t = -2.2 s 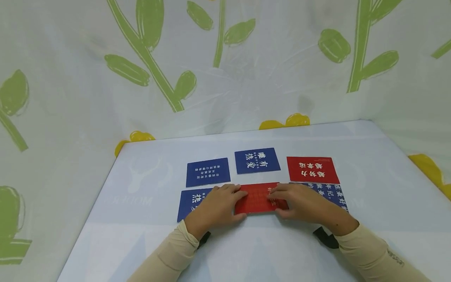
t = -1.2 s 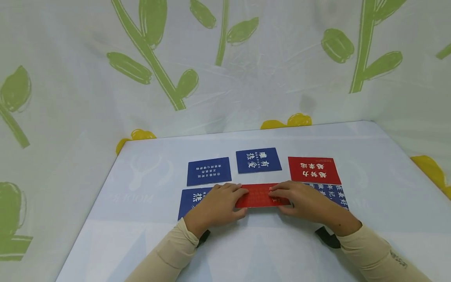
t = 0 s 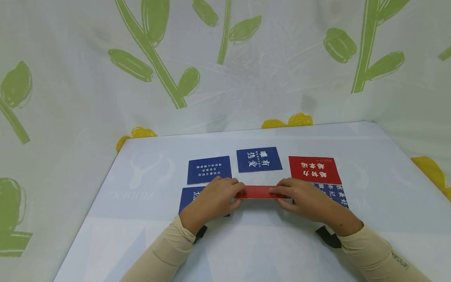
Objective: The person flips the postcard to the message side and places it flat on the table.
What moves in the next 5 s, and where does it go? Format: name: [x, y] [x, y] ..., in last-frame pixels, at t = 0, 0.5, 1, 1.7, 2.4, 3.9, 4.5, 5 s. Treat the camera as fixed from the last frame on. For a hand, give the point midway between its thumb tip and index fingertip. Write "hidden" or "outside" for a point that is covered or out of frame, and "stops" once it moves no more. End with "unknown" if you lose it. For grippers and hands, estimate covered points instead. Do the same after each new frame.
right hand: [273, 201] [275, 200] [275, 200] [275, 196] [274, 190] [273, 192] [272, 193] [271, 197]

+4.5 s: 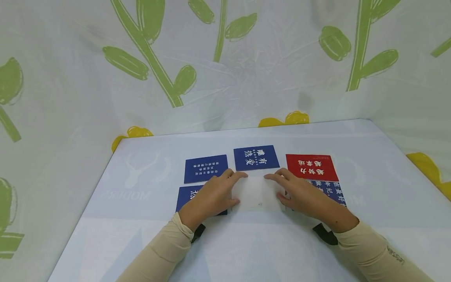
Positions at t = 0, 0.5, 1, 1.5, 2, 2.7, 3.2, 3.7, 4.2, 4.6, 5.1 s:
right hand: [270, 191] [268, 194] [268, 201] stops

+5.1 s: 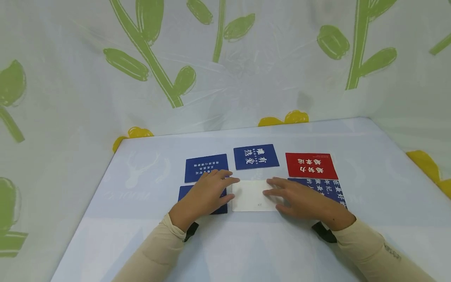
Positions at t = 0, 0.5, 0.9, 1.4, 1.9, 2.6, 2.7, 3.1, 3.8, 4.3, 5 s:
left hand: [235, 191] [214, 203] [209, 207] [209, 206] [210, 206] [209, 206] [208, 206] [209, 206] [211, 203] [204, 206] [182, 208]
right hand: [269, 202] [269, 202] [269, 202] [255, 206] [234, 206] [222, 207] [222, 208] [222, 209] [221, 208] stops

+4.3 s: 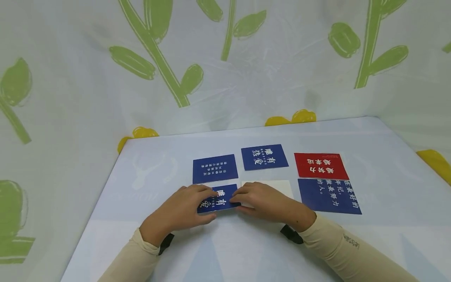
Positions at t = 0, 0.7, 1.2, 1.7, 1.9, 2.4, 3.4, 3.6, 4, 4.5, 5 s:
left hand: [214, 208] [191, 210] [190, 207] [190, 203] [189, 201] [188, 199] [188, 193] [190, 191] [193, 194] stops
right hand: [232, 208] [233, 206] [233, 204] [234, 201] [234, 200] [233, 199] [230, 191] [230, 189] [232, 191] [230, 193] [229, 201]

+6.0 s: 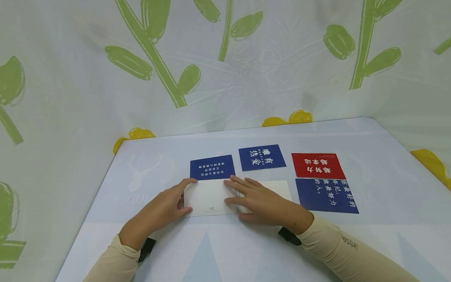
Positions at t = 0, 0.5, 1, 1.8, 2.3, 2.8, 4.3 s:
left hand: [193, 197] [193, 198] [193, 200] [193, 203] [193, 205] [194, 203] [213, 174]

